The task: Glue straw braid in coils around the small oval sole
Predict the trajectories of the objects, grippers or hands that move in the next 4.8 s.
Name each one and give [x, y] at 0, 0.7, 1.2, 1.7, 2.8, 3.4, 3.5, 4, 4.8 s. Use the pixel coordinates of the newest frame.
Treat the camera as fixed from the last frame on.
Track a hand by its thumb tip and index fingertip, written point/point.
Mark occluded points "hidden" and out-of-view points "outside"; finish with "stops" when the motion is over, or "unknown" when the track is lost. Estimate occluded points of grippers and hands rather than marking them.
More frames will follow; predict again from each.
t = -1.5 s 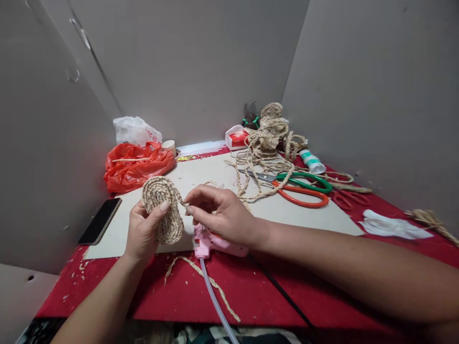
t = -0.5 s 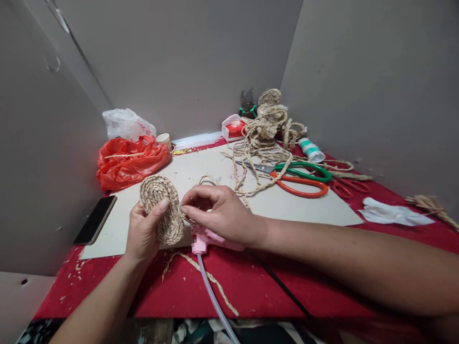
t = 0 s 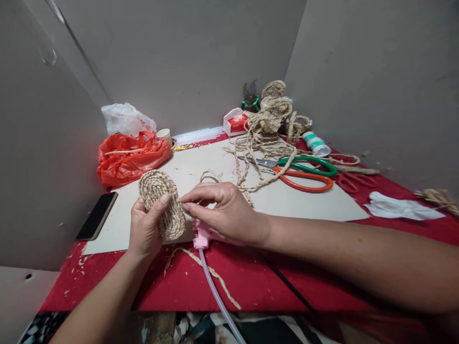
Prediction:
small oval woven straw sole: [162, 204] [162, 202] [162, 201] [161, 202] [156, 200] [159, 203] [160, 203] [152, 198] [152, 186]
long straw braid strand: [209, 174] [209, 174] [208, 176] [207, 176] [208, 177] [207, 178] [207, 179] [211, 178] [248, 193]
left hand: [170, 196]/[166, 191] [167, 192]/[163, 189] [169, 192]/[164, 189] [166, 190]/[163, 187] [160, 188]/[158, 185] [164, 191]/[161, 188] [165, 191]/[163, 188] [154, 187]/[154, 183] [168, 191]/[176, 185]
right hand: [188, 205]/[179, 209] [187, 206]/[176, 205] [189, 206]/[169, 203] [186, 203]/[169, 197] [185, 212]/[168, 211] [184, 212]/[164, 205] [183, 213]/[164, 207] [182, 210]/[167, 186] [174, 206]/[178, 209]

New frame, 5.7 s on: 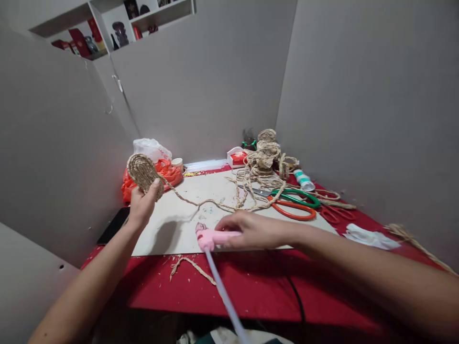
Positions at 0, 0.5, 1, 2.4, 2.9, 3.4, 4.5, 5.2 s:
small oval woven straw sole: [145, 175] [164, 183] [183, 205] stops
pink hot glue gun: [213, 237] [241, 200] [229, 206] [224, 209] [227, 210] hidden [229, 214] [229, 218]
long straw braid strand: [208, 201] [199, 206] [210, 197] stops
left hand: [160, 181]/[159, 183] [174, 187]/[173, 187] [188, 204]/[189, 207] [187, 209]/[191, 208] [188, 210]/[192, 208] [190, 210]/[191, 207] [187, 209]/[189, 205] [186, 209]/[188, 205]
right hand: [224, 244]/[222, 244] [229, 213]/[235, 227] [215, 215]/[223, 229] [212, 216]/[203, 210] [213, 217]/[211, 220] unknown

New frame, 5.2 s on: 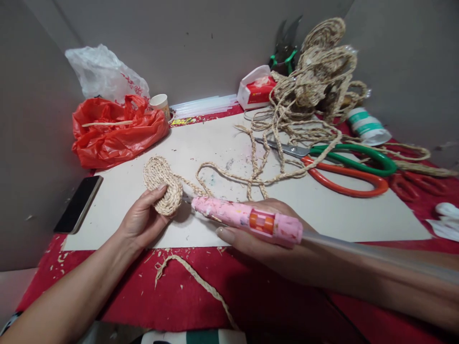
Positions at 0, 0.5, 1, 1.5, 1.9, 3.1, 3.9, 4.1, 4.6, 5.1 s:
small oval woven straw sole: [164, 184] [165, 185] [165, 186] [165, 186] [163, 185] [95, 179] [105, 178] [105, 182] stops
pink hot glue gun: [249, 218] [248, 221] [246, 225] [243, 229] [234, 238] [207, 257] stops
long straw braid strand: [210, 165] [210, 166] [210, 166] [210, 166] [210, 166] [158, 184] [165, 197] [166, 198] [166, 195] [167, 201]
left hand: [168, 187]/[170, 182] [168, 187]/[171, 183] [169, 187]/[172, 182] [170, 188]/[173, 184] [169, 186]/[170, 182] [124, 189]/[124, 177] [132, 187]/[130, 171] stops
right hand: [218, 234]/[253, 243] [217, 235]/[254, 244] [215, 239]/[250, 248] [215, 242]/[250, 251] [215, 254]/[240, 257] [174, 195]/[159, 191] [171, 208]/[158, 195] [170, 208]/[158, 196] [177, 203]/[157, 191] [170, 211]/[162, 188]

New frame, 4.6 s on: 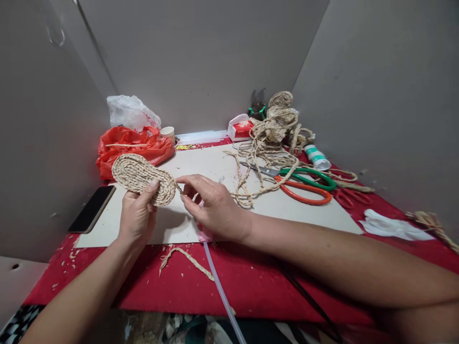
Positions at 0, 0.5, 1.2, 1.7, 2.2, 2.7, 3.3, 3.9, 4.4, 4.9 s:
small oval woven straw sole: [143, 179] [143, 179] [137, 179] [137, 183] [166, 185] [173, 204] [176, 209] [172, 212] [171, 215] [172, 210]
long straw braid strand: [180, 190] [180, 194] [178, 211] [182, 213] [223, 198] [203, 209] [202, 207] hidden hidden [198, 201]
left hand: [161, 180]/[157, 176] [162, 180]/[155, 175] [161, 181]/[155, 178] [162, 186]/[160, 183] [154, 178]/[153, 171] [169, 191]/[169, 192] [176, 199]/[176, 191] [175, 199]/[173, 190] [172, 195]/[169, 189] [154, 185]/[161, 181]
right hand: [187, 197]/[175, 186] [181, 202]/[178, 184] [177, 201]/[180, 190] [171, 202]/[184, 192] [201, 182]/[201, 166] [196, 196]/[189, 191] [192, 199]/[182, 195] [190, 196]/[174, 193] [182, 196]/[176, 191] [184, 187]/[177, 179]

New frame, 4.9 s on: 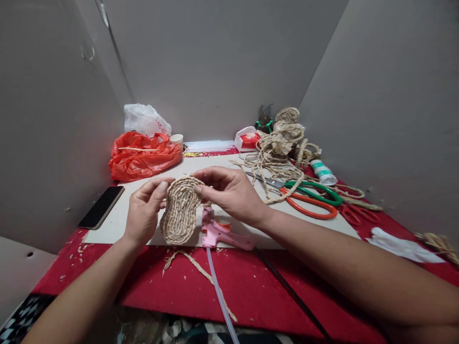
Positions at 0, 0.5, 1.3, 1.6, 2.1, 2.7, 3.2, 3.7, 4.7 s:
small oval woven straw sole: [181, 210] [180, 206] [185, 198] [182, 201] [179, 211] [179, 206] [182, 208] [182, 206] [187, 203]
left hand: [166, 185]/[172, 183] [167, 182]/[177, 183] [175, 188]/[183, 183] [172, 183]/[195, 188] [167, 184]/[200, 195] [168, 183]/[201, 195] [174, 188]/[198, 190] [166, 185]/[169, 187] [171, 191]/[169, 191]
right hand: [194, 190]/[188, 181] [195, 187]/[188, 177] [199, 180]/[194, 169] [198, 183]/[191, 172] [195, 190]/[189, 182] [196, 185]/[190, 174] [197, 186]/[191, 177] [195, 186]/[191, 176] [190, 192]/[192, 201]

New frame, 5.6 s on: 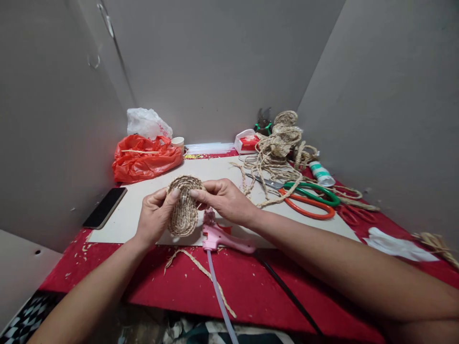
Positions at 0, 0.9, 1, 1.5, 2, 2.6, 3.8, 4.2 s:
small oval woven straw sole: [184, 204] [187, 190] [188, 190] [186, 186] [188, 188] [183, 191] [181, 195] [176, 203]
long straw braid strand: hidden [213, 207] [213, 207] [211, 205] [210, 205] [207, 191] [204, 186] [199, 193]
left hand: [180, 193]/[185, 196] [171, 189]/[174, 182] [174, 192]/[176, 187] [172, 188]/[171, 185] [175, 192]/[175, 188] [183, 196]/[185, 192] [182, 198]/[186, 193] [183, 193]/[177, 185]
right hand: [189, 195]/[193, 206] [194, 179]/[198, 191] [195, 177]/[201, 189] [192, 195]/[196, 199] [190, 197]/[199, 203] [187, 205]/[192, 207] [188, 201]/[192, 200] [188, 207]/[191, 208]

